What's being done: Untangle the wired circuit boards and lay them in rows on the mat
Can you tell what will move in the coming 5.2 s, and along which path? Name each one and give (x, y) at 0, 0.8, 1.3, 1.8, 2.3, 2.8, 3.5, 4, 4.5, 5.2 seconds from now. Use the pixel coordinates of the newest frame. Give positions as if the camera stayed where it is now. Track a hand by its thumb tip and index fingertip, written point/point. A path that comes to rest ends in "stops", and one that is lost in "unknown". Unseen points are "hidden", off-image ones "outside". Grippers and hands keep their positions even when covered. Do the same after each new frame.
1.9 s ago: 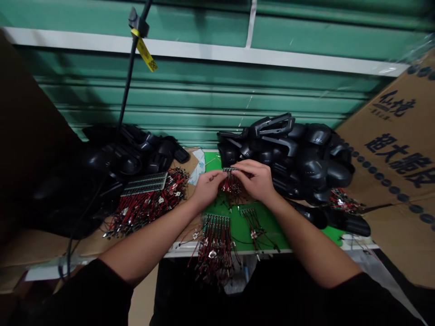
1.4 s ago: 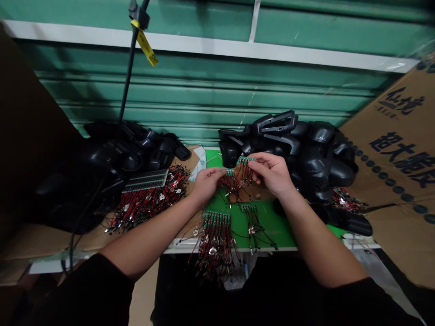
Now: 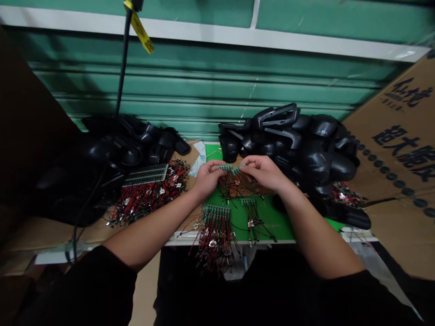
green circuit board strip with red and black wires: (237, 175) (247, 158) (245, 161) (247, 163) (250, 166) (252, 169) (253, 165) (257, 165) (259, 163) (253, 166)
right hand: (238, 166)/(240, 169) (249, 150)/(250, 153) (246, 152)/(248, 155) (242, 156)/(248, 159) (247, 160)/(244, 156) (239, 164)/(239, 167) (241, 162)/(239, 163) (244, 160)/(244, 162) (247, 158)/(245, 160) (242, 163)/(242, 163)

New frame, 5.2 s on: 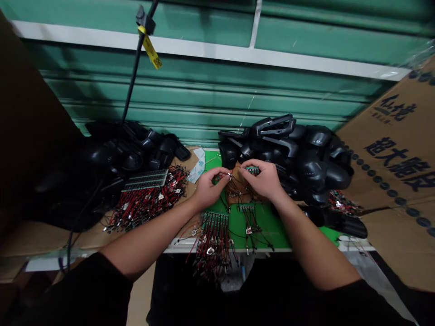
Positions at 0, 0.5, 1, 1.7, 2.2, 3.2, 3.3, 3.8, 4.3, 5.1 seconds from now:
green circuit board strip with red and black wires: (252, 173) (245, 181) (246, 180) (249, 175) (254, 173) (248, 174) (248, 175) stops
small green circuit board piece with wires: (226, 181) (218, 178) (217, 179) (216, 178) stops
right hand: (241, 170)/(241, 170) (231, 181)/(231, 174) (233, 176)/(232, 174) (237, 172)/(237, 173) (241, 171)/(241, 173) (236, 173)/(237, 173) (236, 173)/(236, 173) (238, 176)/(238, 177) (239, 178)/(239, 178) (234, 179)/(235, 179)

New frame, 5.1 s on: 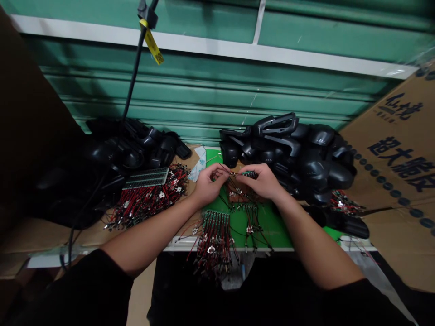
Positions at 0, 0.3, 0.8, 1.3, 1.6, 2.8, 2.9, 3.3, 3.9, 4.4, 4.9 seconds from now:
right hand: (236, 178)/(237, 178) (236, 178)/(236, 179) (238, 180)/(238, 179) (239, 179)/(239, 178) (240, 176)/(240, 176) (242, 179)/(242, 173) (242, 177)/(243, 174) (245, 171)/(248, 171) (236, 176)/(235, 173) stops

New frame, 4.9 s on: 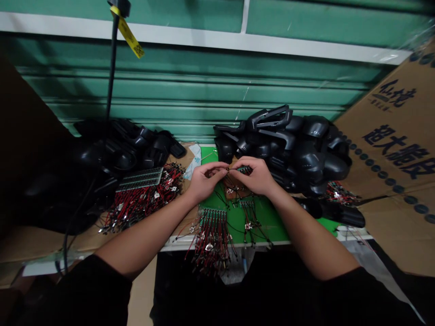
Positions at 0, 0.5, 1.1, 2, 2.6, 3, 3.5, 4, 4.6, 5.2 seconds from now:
green circuit board strip with red and black wires: (243, 172) (243, 172) (245, 171) (245, 171) (249, 170) (256, 166) (257, 166) (256, 160) (249, 163) (260, 153)
small green circuit board piece with wires: (212, 173) (211, 175) (219, 176) (210, 174) (213, 175) (205, 169) (216, 179) (219, 180) (219, 178) (220, 185)
left hand: (229, 173)/(229, 166) (228, 173)/(231, 168) (224, 167)/(225, 164) (226, 170)/(227, 167) (225, 177)/(224, 168) (217, 171)/(208, 173) (226, 176)/(226, 183) (227, 182)/(228, 179) (225, 177)/(226, 177) (221, 179)/(223, 182)
right hand: (231, 171)/(231, 171) (231, 172)/(232, 172) (229, 171)/(230, 171) (229, 172)/(230, 172) (231, 168)/(233, 169) (238, 162)/(241, 166) (252, 157)/(254, 153) (251, 158)/(255, 153) (244, 161)/(248, 157) (256, 148)/(262, 146)

